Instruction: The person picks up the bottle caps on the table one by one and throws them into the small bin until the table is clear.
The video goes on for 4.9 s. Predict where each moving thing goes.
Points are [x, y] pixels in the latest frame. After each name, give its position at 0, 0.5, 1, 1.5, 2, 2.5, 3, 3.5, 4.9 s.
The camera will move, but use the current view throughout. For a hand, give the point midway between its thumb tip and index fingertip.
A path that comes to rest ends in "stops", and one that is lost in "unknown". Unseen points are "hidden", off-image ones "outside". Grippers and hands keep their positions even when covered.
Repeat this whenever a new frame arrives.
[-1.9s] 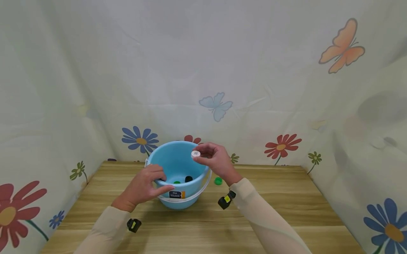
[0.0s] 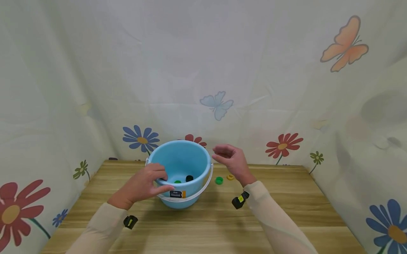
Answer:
right hand: [210, 151] [218, 154] [217, 161] [216, 167] [215, 171] [214, 174] [214, 176] stops

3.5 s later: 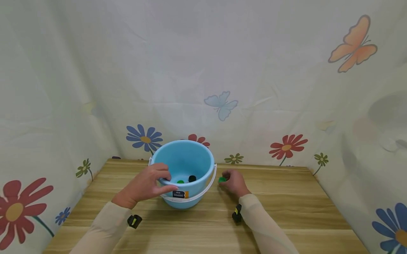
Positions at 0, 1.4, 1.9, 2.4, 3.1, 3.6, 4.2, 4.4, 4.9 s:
green bottle cap: [223, 180] [223, 180] [225, 179] [227, 174] [227, 165] [226, 159] [221, 156] [218, 156] [211, 156]
right hand: [217, 178] [217, 178] [219, 178] [221, 172] [221, 163] [220, 157] [215, 154] [212, 155] [206, 154]

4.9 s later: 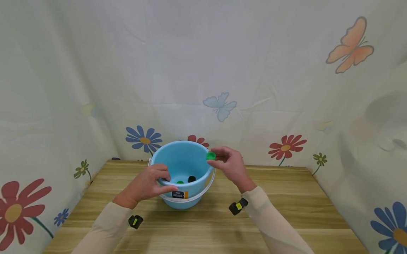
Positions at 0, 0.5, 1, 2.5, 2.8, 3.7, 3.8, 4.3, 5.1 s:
green bottle cap: [211, 157] [204, 155] [203, 154] [199, 153] hidden hidden hidden hidden hidden
right hand: [205, 155] [200, 154] [198, 152] [194, 151] [194, 151] [206, 149] [208, 149] [217, 152] [224, 158]

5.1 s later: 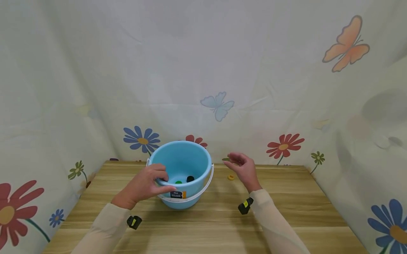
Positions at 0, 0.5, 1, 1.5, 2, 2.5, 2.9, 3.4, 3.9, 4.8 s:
right hand: [223, 157] [225, 162] [225, 165] [226, 166] [226, 169] [226, 172] [225, 174] stops

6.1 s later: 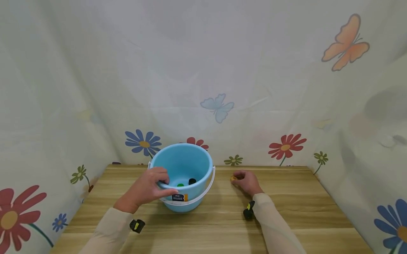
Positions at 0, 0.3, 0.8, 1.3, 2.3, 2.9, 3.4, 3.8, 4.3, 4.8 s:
yellow bottle cap: [233, 179] [235, 178] [235, 176] [234, 171] [232, 167] [231, 164] [229, 162] [225, 162] [219, 160] [214, 159]
right hand: [228, 177] [229, 177] [229, 174] [228, 171] [226, 166] [225, 163] [223, 161] [219, 161] [214, 159] [208, 158]

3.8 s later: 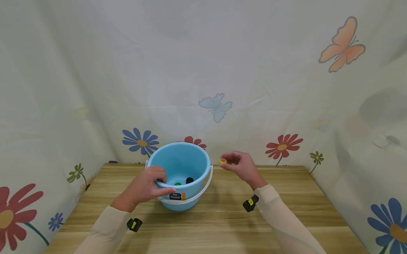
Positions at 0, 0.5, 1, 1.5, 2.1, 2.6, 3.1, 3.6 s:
yellow bottle cap: [223, 161] [217, 159] [212, 158] [206, 157] [200, 157] [199, 156] hidden hidden
right hand: [217, 160] [211, 159] [206, 157] [200, 156] [195, 157] [194, 156] [193, 153] unknown

